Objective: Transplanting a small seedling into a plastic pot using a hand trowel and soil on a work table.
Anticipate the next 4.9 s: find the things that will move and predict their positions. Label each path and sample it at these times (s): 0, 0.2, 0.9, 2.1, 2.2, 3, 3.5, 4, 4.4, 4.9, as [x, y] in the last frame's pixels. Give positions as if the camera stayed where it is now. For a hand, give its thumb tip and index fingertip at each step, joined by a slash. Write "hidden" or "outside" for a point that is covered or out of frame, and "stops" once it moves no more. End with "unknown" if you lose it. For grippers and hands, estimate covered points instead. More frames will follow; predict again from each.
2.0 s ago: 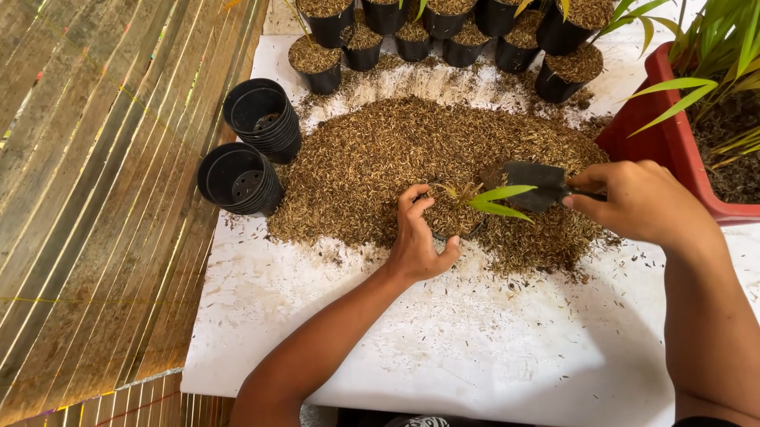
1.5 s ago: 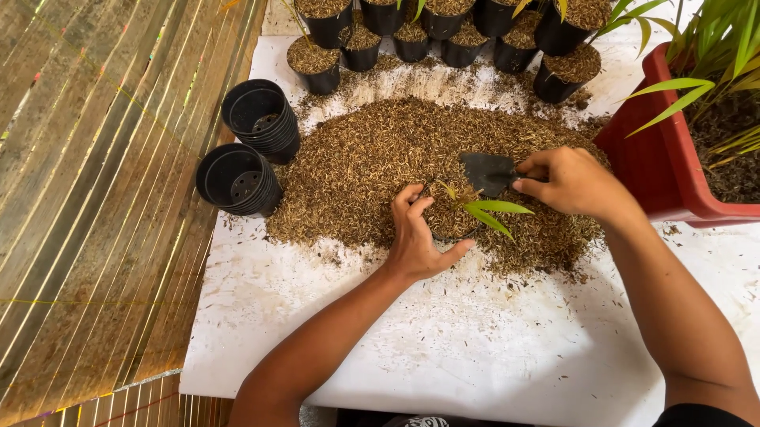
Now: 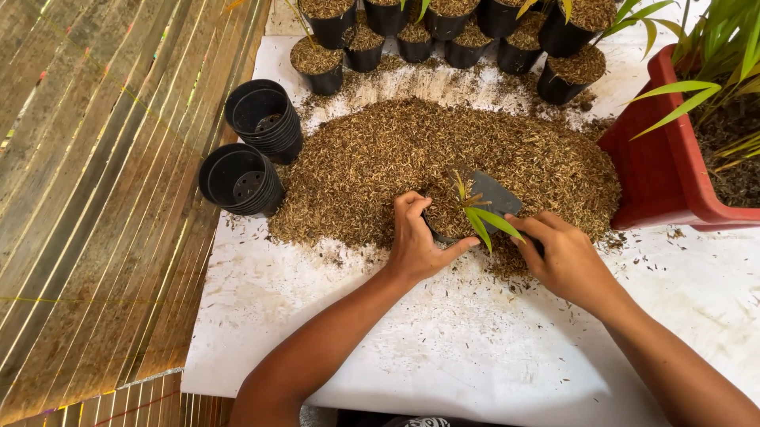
black hand trowel: [501, 204] [502, 210] [496, 206] [495, 172] [491, 170] [543, 168] [497, 211] [496, 208] [532, 181] [498, 173]
right hand: [516, 240]/[508, 225] [529, 236]/[514, 226] [522, 233]/[509, 225] [516, 187]/[514, 178] [507, 187]/[507, 174] [567, 194]/[569, 166] [512, 251]/[501, 234] [511, 243]/[504, 230] [563, 205]/[562, 185] [521, 181]/[524, 185]

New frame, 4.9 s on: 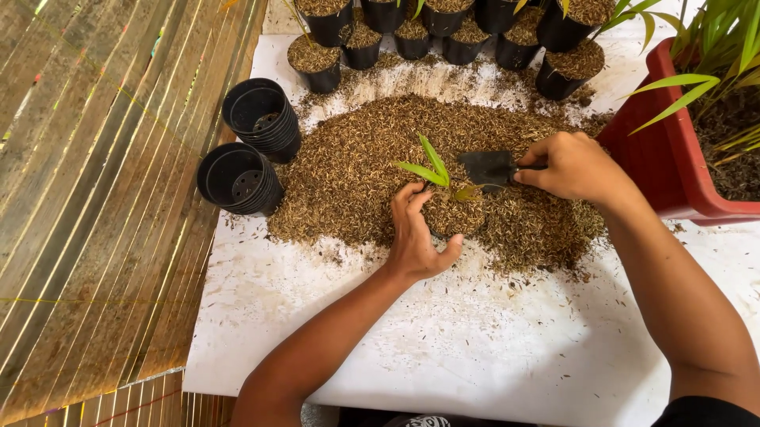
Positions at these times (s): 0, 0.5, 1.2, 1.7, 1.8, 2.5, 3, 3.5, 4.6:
black hand trowel: [496, 168] [489, 162] [528, 152] [495, 202] [497, 202] [496, 202] [494, 201] [494, 200] [491, 196]
right hand: [520, 176]/[523, 181] [517, 172]/[517, 170] [560, 180]/[564, 162] [513, 241]/[509, 224] [518, 235]/[512, 222] [519, 228]/[511, 218] stops

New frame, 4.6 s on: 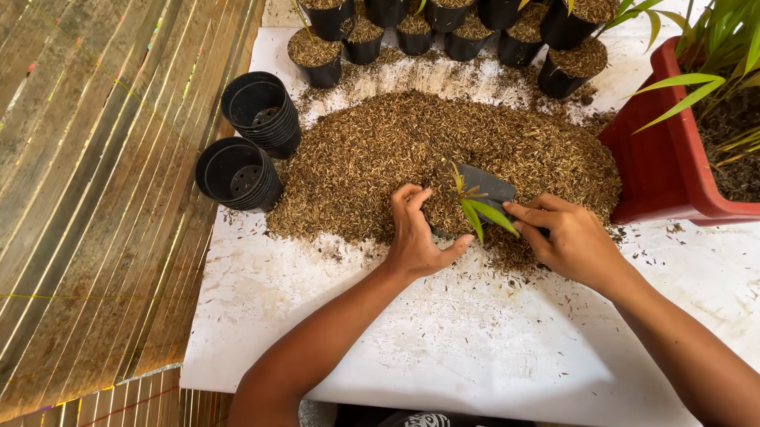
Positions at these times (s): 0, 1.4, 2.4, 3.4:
black hand trowel: [492, 196] [491, 197] [531, 166] [509, 146]
left hand: [464, 238]/[432, 192] [458, 235]/[439, 198] [476, 242]/[439, 193] [462, 230]/[424, 177]
right hand: [517, 227]/[510, 214] [522, 221]/[507, 203] [547, 189]/[570, 189] [505, 167]/[510, 156]

